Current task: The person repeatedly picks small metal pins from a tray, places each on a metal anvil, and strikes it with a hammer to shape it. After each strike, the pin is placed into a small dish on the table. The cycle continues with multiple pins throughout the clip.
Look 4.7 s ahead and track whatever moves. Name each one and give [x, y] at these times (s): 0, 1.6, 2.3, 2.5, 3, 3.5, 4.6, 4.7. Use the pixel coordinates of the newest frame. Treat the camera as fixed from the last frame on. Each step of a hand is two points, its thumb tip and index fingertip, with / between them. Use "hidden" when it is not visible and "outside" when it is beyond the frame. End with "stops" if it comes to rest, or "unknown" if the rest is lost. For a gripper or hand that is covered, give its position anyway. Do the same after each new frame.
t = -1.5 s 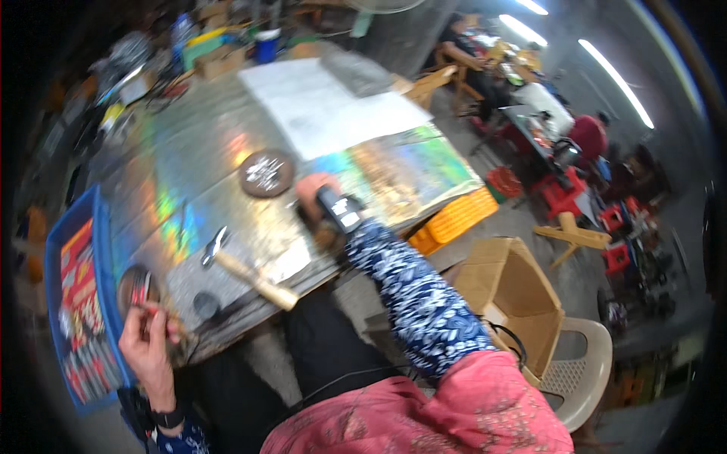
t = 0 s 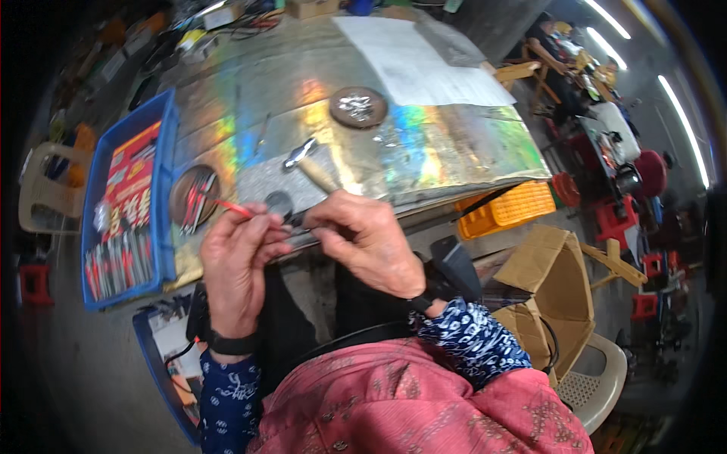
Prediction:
ball-peen hammer with wooden handle: [316, 173] [316, 173] [323, 172] [324, 172] [328, 167] [338, 148] [338, 152] [341, 147]
red and steel long pin: [241, 210] [242, 218] [246, 180] [246, 180] [273, 187] [282, 184] stops
tiny silver metal tip: [292, 222] [289, 231] [276, 204] [276, 203] hidden hidden hidden hidden
left hand: [257, 217]/[260, 206] [257, 223]/[260, 213] [266, 192]/[265, 185] [267, 192]/[266, 185] [280, 199]/[274, 191] stops
right hand: [323, 230]/[312, 219] [295, 234]/[299, 228] [348, 207]/[345, 175] [348, 207]/[345, 176] [354, 192]/[350, 165] [370, 200]/[367, 156] [372, 205]/[365, 164] [375, 198]/[369, 154]

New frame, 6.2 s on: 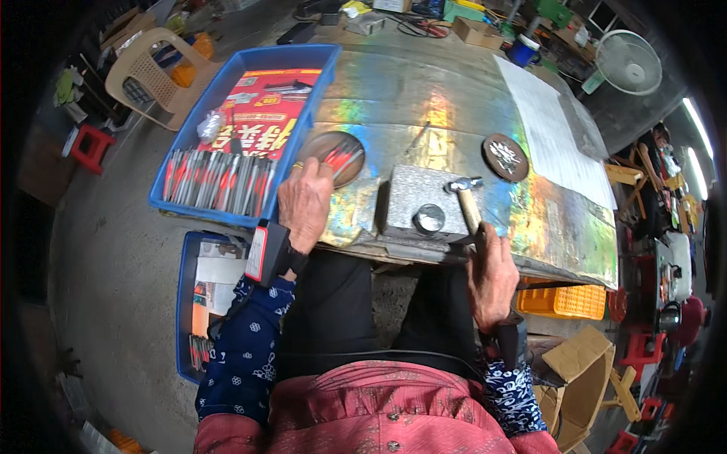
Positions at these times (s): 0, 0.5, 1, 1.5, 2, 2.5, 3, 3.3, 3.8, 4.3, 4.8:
red and steel long pin: hidden hidden hidden [235, 164] [300, 171] [380, 190] [391, 186] [392, 186] [396, 205] [401, 216] [398, 217]
tiny silver metal tip: hidden hidden hidden hidden hidden hidden [521, 215] [509, 223] [438, 249] [434, 253] [433, 254]
left hand: [319, 180]/[324, 172] [265, 175]/[266, 152] [257, 179]/[258, 156] [238, 170]/[236, 170] [302, 168]/[306, 163] [385, 192]/[385, 186] [392, 199]/[392, 185] [394, 206]/[395, 192] [409, 220]/[412, 209] [407, 227]/[416, 218] [403, 228]/[412, 217]
right hand: [474, 256]/[486, 221] [475, 252]/[489, 221] [475, 247]/[489, 225] [525, 224]/[527, 217] [522, 213]/[524, 213] [518, 212]/[525, 209] [523, 217]/[523, 204] [511, 228]/[510, 220] [447, 254]/[447, 249] [440, 259]/[441, 256] [437, 260]/[437, 259]

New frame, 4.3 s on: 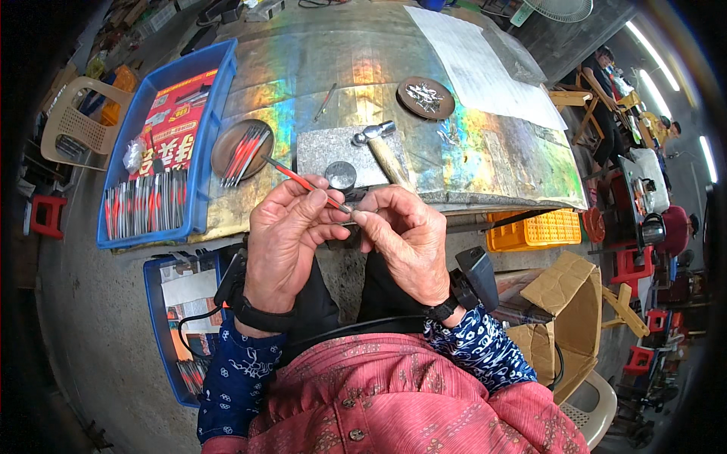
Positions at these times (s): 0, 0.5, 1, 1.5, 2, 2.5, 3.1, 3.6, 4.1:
ball-peen hammer with wooden handle: [387, 161] [387, 161] [387, 161] [387, 163] [388, 162] [391, 162] [409, 116] [482, 83] [564, 42]
red and steel long pin: [304, 183] [303, 185] [299, 184] [299, 153] [314, 147] [324, 144] [332, 145] stops
tiny silver metal tip: [351, 211] [351, 213] [345, 208] [332, 179] hidden hidden hidden hidden hidden
left hand: [313, 192]/[323, 181] [310, 194]/[320, 181] [320, 194]/[322, 183] [315, 162]/[317, 154] [332, 163]/[332, 158] [323, 155]/[323, 148] [330, 159]/[328, 149] stops
right hand: [359, 216]/[360, 213] [357, 218]/[358, 218] [354, 214]/[355, 214] [401, 204]/[404, 178] [402, 212]/[407, 171] [414, 202]/[415, 170] [445, 180]/[450, 138] [477, 173]/[483, 111] [542, 149]/[535, 86]

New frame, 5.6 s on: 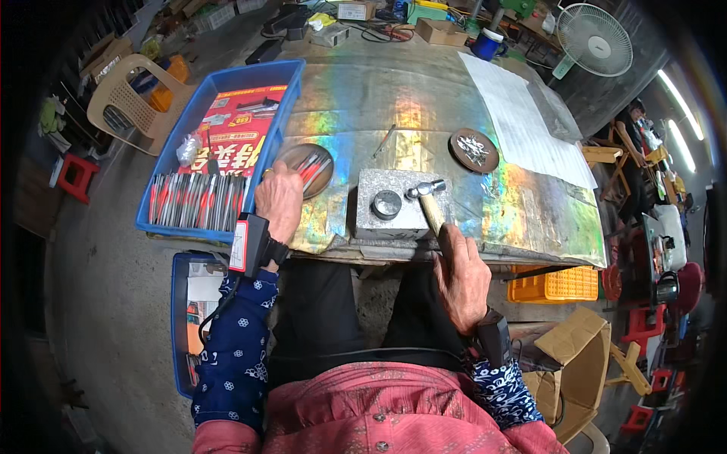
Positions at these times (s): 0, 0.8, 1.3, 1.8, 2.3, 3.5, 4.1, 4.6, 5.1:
red and steel long pin: hidden hidden hidden [215, 171] [278, 183] [360, 199] [362, 209] [361, 217] [359, 219]
tiny silver metal tip: hidden hidden hidden hidden hidden [490, 199] [401, 248] stops
left hand: [286, 182]/[285, 181] [237, 196]/[239, 172] [236, 193]/[240, 169] [223, 196]/[219, 194] [276, 180]/[277, 171] [363, 213]/[360, 200] [377, 223]/[382, 212] [371, 229]/[379, 218] [372, 233]/[378, 221]
right hand: [438, 258]/[449, 224] [441, 255]/[453, 222] [441, 254]/[452, 227] [492, 216]/[496, 210] [506, 193]/[506, 188] [493, 202]/[494, 200] [415, 256]/[409, 246] [408, 261]/[408, 249] [407, 260]/[408, 250]

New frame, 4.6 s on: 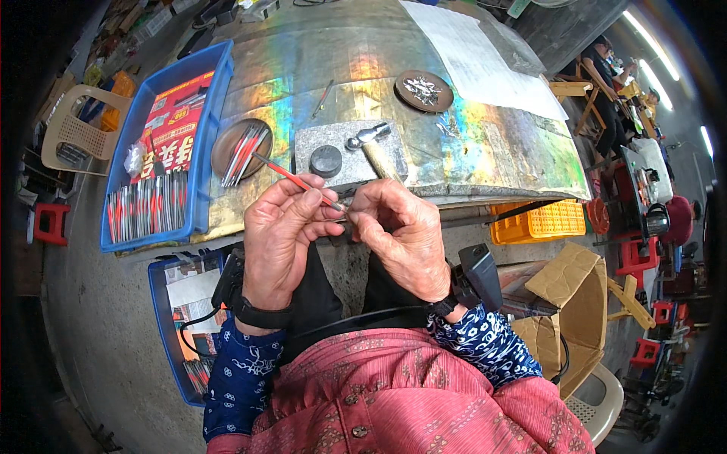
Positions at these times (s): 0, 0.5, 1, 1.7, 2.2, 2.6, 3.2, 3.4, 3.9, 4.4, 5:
ball-peen hammer with wooden handle: [381, 162] [381, 162] [381, 162] [379, 162] [382, 163] [416, 130] [488, 32] [373, 114] [371, 114] [405, 144] [386, 162]
red and steel long pin: [298, 180] [296, 183] [295, 186] [295, 135] [310, 140] [324, 142] [333, 142] [332, 145] [334, 143] [279, 130] [227, 155]
tiny silver metal tip: [345, 210] [344, 209] [341, 209] [320, 161] hidden hidden hidden hidden hidden hidden hidden
left hand: [310, 191]/[318, 177] [313, 195]/[319, 181] [313, 196]/[318, 185] [311, 148]/[312, 140] [319, 152]/[320, 145] [324, 154]/[324, 146] [329, 156]/[326, 145] [327, 159]/[326, 149] [328, 157]/[327, 145] [297, 144]/[303, 135] [244, 169]/[240, 158]
right hand: [359, 218]/[356, 205] [358, 218]/[355, 206] [348, 214]/[352, 210] [395, 205]/[398, 170] [399, 206]/[405, 172] [443, 175]/[448, 150] [491, 156]/[492, 87] [421, 163]/[420, 134] [424, 161]/[421, 131] [435, 180]/[438, 155] [413, 205]/[411, 167]

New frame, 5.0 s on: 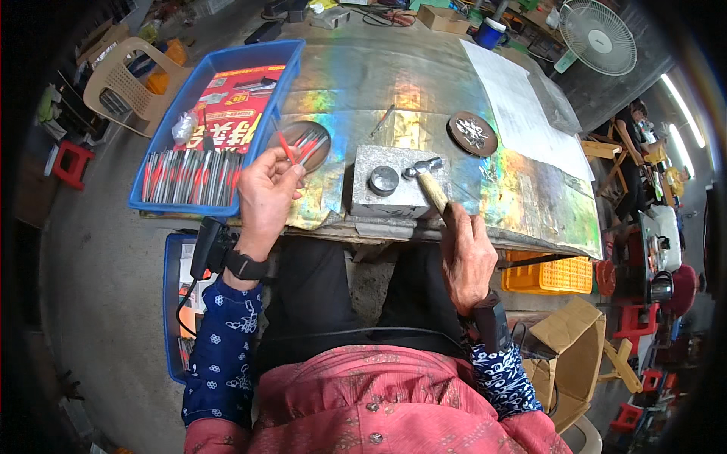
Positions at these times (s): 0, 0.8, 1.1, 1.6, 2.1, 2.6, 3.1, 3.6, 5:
red and steel long pin: hidden hidden hidden hidden [204, 147] [207, 154] [300, 155] [356, 161] [358, 190]
left hand: [302, 167]/[299, 155] [283, 169]/[287, 164] [227, 162]/[228, 146] [229, 175]/[230, 148] [216, 173]/[209, 161] [212, 160]/[206, 157] [301, 151]/[306, 147] [362, 173]/[360, 163] [368, 201]/[376, 186]
right hand: [448, 236]/[455, 202] [438, 238]/[450, 205] [437, 238]/[451, 204] [438, 237]/[451, 204] [463, 218]/[468, 205] [497, 196]/[499, 187] [494, 185]/[495, 183] [492, 186]/[500, 181] [407, 234]/[407, 224]

